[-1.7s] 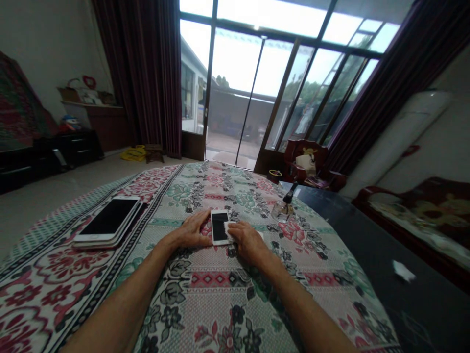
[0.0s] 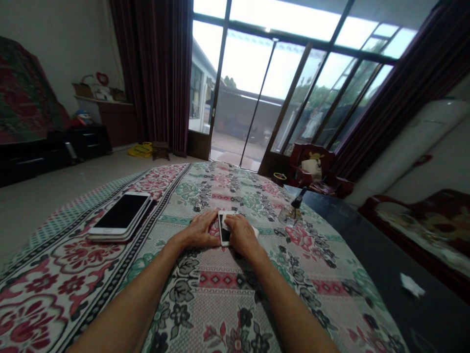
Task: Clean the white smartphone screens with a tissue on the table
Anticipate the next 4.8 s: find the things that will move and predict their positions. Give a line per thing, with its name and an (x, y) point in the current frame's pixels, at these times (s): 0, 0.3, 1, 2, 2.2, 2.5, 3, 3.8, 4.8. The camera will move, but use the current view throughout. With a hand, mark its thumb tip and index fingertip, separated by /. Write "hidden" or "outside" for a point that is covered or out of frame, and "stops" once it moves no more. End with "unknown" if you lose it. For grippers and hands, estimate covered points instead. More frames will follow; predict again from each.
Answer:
right hand: (231, 228)/(224, 230) (240, 226)/(231, 228) (227, 225)/(220, 225) (226, 223)/(217, 220) (228, 223)/(219, 221) (238, 220)/(229, 219) (222, 224)/(214, 219) (239, 221)/(229, 218) (231, 227)/(223, 226)

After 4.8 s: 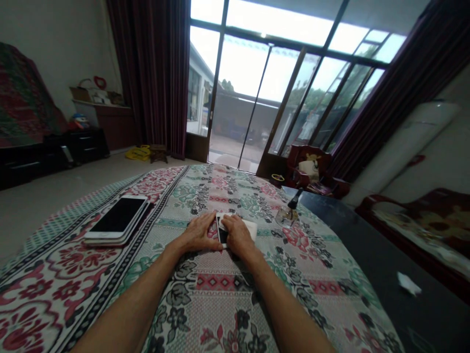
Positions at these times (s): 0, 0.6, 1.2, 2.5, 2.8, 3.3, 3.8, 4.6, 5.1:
small folded white tissue: (222, 222) (230, 225) (217, 227) (229, 227) (230, 232) (218, 233) (234, 235) (224, 237) (236, 237)
right hand: (228, 229)/(220, 228) (237, 230)/(232, 231) (220, 238)/(217, 237) (234, 235)/(227, 238) (235, 242)/(227, 242) (221, 244)/(217, 245) (242, 242)/(234, 247) (231, 247)/(225, 251) (244, 248)/(237, 250)

